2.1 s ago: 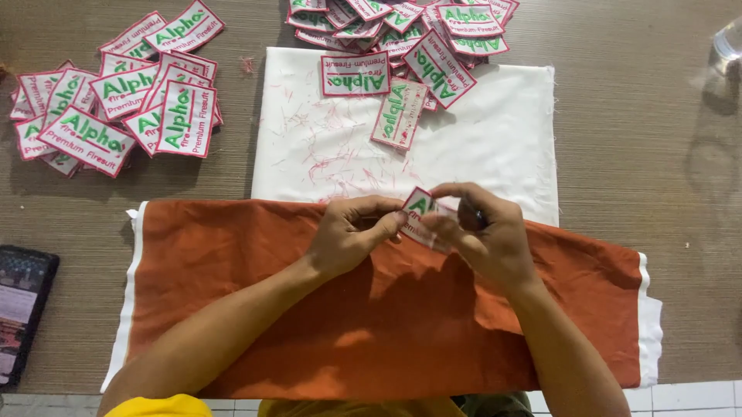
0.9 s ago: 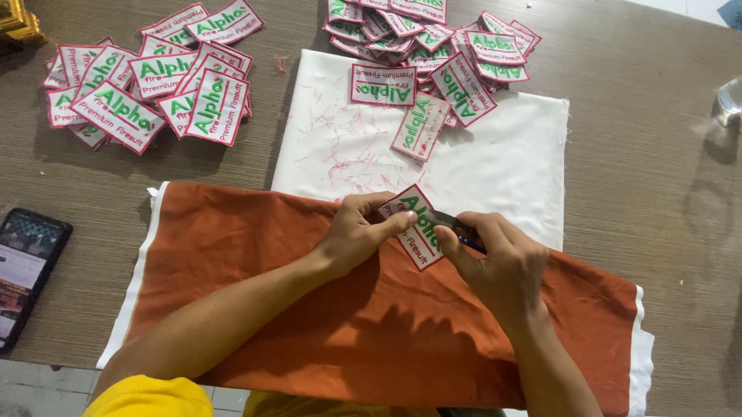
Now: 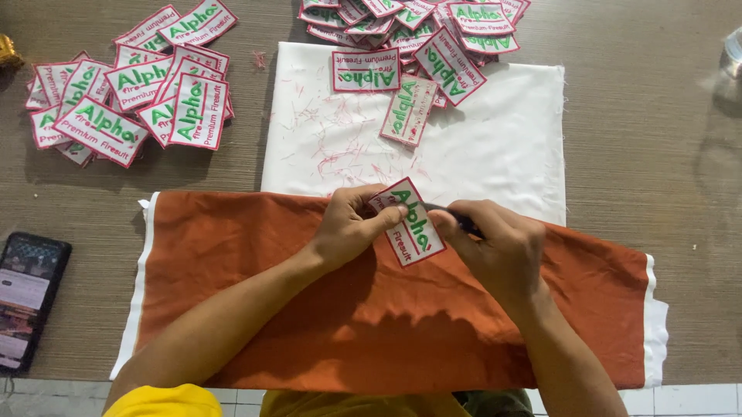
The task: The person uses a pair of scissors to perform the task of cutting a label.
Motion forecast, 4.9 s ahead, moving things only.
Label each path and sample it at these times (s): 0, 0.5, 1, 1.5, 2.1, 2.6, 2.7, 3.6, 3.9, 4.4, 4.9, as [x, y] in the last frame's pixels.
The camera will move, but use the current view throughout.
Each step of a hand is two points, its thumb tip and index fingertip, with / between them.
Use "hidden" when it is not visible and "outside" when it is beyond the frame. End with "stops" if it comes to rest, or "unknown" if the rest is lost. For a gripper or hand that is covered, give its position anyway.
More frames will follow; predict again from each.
red-bordered Alpha label: [407, 221] [414, 225] [428, 211] [441, 199] [426, 204] [424, 222] [424, 225] [434, 218] [445, 194] [464, 206] [432, 219]
black thread snip scissors: [452, 215] [462, 209] [474, 206] [488, 218] [449, 211] [450, 216] [448, 215] [507, 186] [496, 194] [529, 201] [495, 213]
left hand: [402, 210]/[405, 210] [411, 216]/[413, 215] [350, 146]/[356, 133] [353, 146]/[360, 135] [399, 197]/[408, 186] [403, 203]/[414, 196] [406, 206]/[417, 198] [404, 203]/[416, 194] [376, 162]/[379, 166] [380, 171]/[350, 92] [420, 215]/[430, 205]
right hand: [433, 211]/[447, 210] [422, 218]/[439, 205] [444, 200]/[439, 218] [457, 201]/[463, 205] [432, 211]/[454, 204] [432, 214]/[452, 206] [430, 214]/[452, 205] [486, 178]/[467, 189] [461, 189]/[457, 190] [482, 191]/[486, 194] [442, 216]/[471, 182]

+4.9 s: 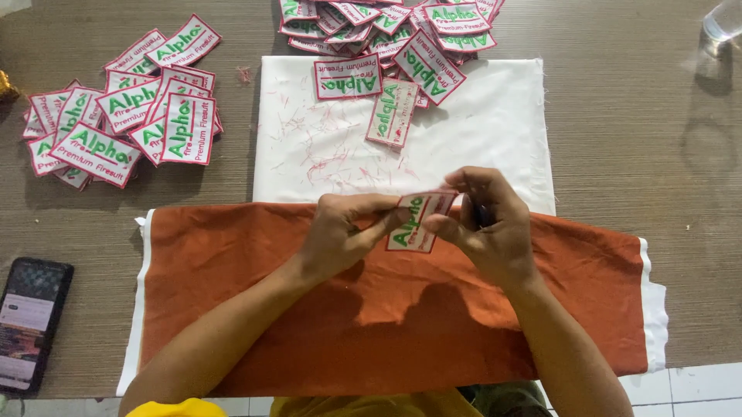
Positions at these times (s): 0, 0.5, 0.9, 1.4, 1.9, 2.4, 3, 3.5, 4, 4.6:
red-bordered Alpha label: [417, 220] [420, 231] [418, 216] [407, 210] [397, 213] [395, 212] [393, 211] [393, 210] [393, 210] [398, 218]
black thread snip scissors: [480, 210] [490, 207] [505, 210] [502, 207] [464, 233] [459, 236] [451, 233] [449, 228] [447, 222] [459, 213]
left hand: [405, 217]/[414, 206] [407, 219]/[414, 216] [400, 218]/[409, 213] [388, 216]/[394, 216] [388, 221]/[387, 223] [389, 219]/[385, 223] [389, 223]/[382, 223] [386, 218]/[378, 226] [387, 219]/[380, 227] [396, 231]/[383, 235]
right hand: [428, 216]/[454, 181] [440, 209]/[450, 185] [468, 194]/[456, 186] [524, 204]/[482, 197] [440, 228]/[465, 228] [433, 232]/[460, 232] [426, 230]/[453, 229] [425, 226]/[447, 226] [426, 218]/[452, 218] [434, 205]/[449, 217]

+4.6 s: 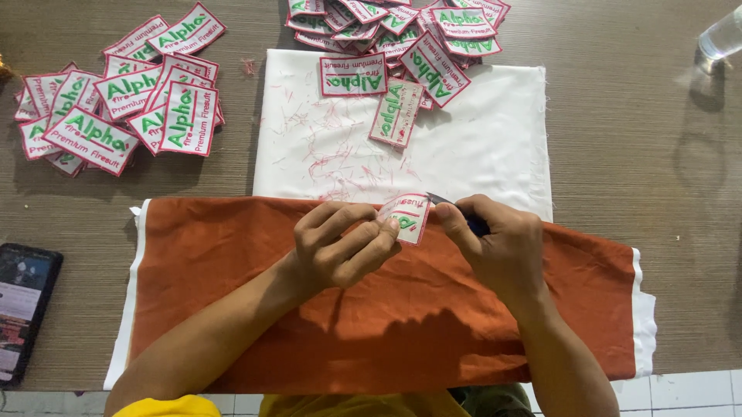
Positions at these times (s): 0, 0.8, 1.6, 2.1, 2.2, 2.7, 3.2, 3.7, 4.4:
black thread snip scissors: [461, 214] [462, 233] [460, 233] [456, 231] [455, 231] [447, 228] [480, 209] [459, 231] [448, 226]
left hand: [400, 230]/[386, 234] [393, 223]/[382, 231] [394, 220]/[384, 226] [390, 217]/[382, 222] [390, 218]/[384, 221] [390, 220]/[387, 225] [401, 226]/[389, 228] [396, 215]/[385, 226] [398, 222]/[387, 228]
right hand: [437, 206]/[451, 219] [438, 229]/[458, 232] [431, 225]/[450, 229] [430, 225]/[453, 227] [428, 225]/[453, 225] [425, 221]/[449, 230] [462, 201]/[462, 217] [436, 228]/[456, 232] [425, 218]/[444, 227]

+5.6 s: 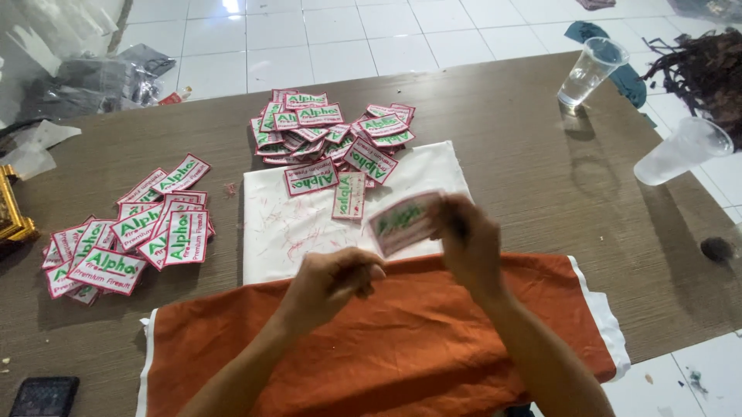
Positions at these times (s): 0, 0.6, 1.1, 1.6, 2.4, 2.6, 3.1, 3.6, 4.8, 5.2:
red-bordered Alpha label: [407, 224] [396, 230] [401, 224] [377, 249] [372, 260] [371, 262] [374, 260] [373, 268] [378, 266] [377, 252]
black thread snip scissors: [457, 224] [443, 225] [443, 225] [422, 240] [399, 254] [398, 253] [413, 252] [402, 261] [418, 251] [423, 245]
left hand: [376, 269]/[383, 265] [391, 260]/[371, 203] [299, 250]/[330, 205] [371, 261]/[373, 237] [363, 261]/[368, 245] [363, 264]/[369, 247] [363, 263]/[363, 241] [362, 265]/[357, 237] [364, 265]/[352, 238] [357, 253]/[363, 250]
right hand: [444, 214]/[434, 216] [414, 216]/[415, 233] [424, 217]/[420, 231] [404, 231]/[401, 251] [379, 261]/[398, 245] [379, 256]/[397, 245] [395, 251]/[408, 246] [387, 262]/[400, 251] [396, 249]/[407, 245] [399, 239]/[396, 246]

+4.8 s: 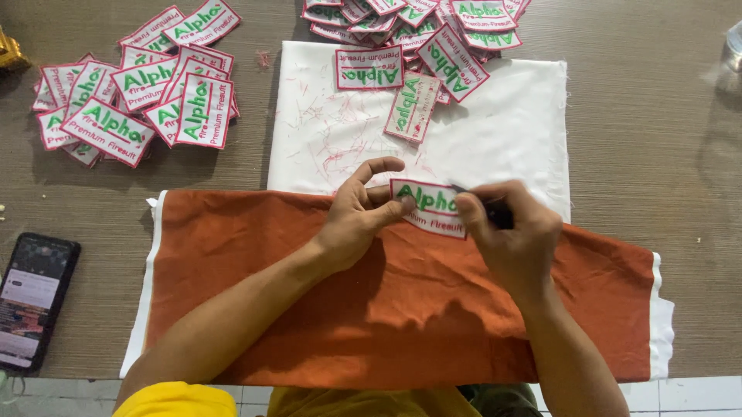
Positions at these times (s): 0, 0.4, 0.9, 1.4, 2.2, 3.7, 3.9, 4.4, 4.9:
red-bordered Alpha label: [429, 208] [431, 191] [425, 186] [428, 189] [433, 193] [438, 193] [438, 209] [436, 205] [439, 196]
black thread snip scissors: [487, 206] [493, 198] [445, 202] [456, 206] [451, 214] [508, 188] [491, 211] [491, 197] [508, 197]
left hand: [413, 203]/[404, 165] [406, 185]/[413, 182] [404, 190]/[410, 178] [407, 194]/[413, 179] [410, 199]/[409, 167] [403, 179]/[409, 168] [409, 189]/[418, 174] [399, 173]/[407, 175] [414, 202]/[425, 187]
right hand: [460, 195]/[474, 193] [464, 183]/[457, 189] [427, 205]/[449, 192] [430, 204]/[454, 195] [432, 210]/[452, 204] [490, 186]/[502, 178] [440, 208]/[482, 165] [458, 187]/[454, 200] [481, 171]/[463, 186]

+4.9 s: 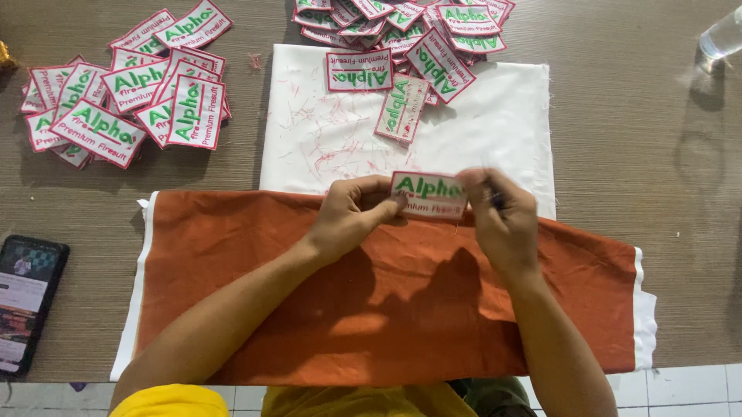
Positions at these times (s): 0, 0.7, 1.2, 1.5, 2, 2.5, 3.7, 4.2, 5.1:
red-bordered Alpha label: [429, 196] [426, 163] [428, 165] [434, 178] [434, 173] [431, 165] [431, 164] [426, 162] [435, 174]
black thread snip scissors: [495, 196] [442, 193] [443, 193] [452, 202] [444, 195] [438, 199] [432, 209] [429, 210] [429, 217]
left hand: [405, 202]/[415, 187] [385, 182]/[401, 168] [396, 192]/[406, 180] [391, 192]/[400, 186] [392, 190]/[401, 180] [397, 188]/[400, 172] [395, 184]/[396, 169] [396, 185]/[397, 170] [396, 185]/[404, 185]
right hand: [470, 171]/[452, 186] [420, 194]/[448, 187] [422, 194]/[451, 190] [428, 201]/[449, 198] [423, 194]/[451, 193] [416, 198]/[447, 196] [411, 207]/[441, 207] [409, 212]/[438, 210] [417, 220]/[443, 215]

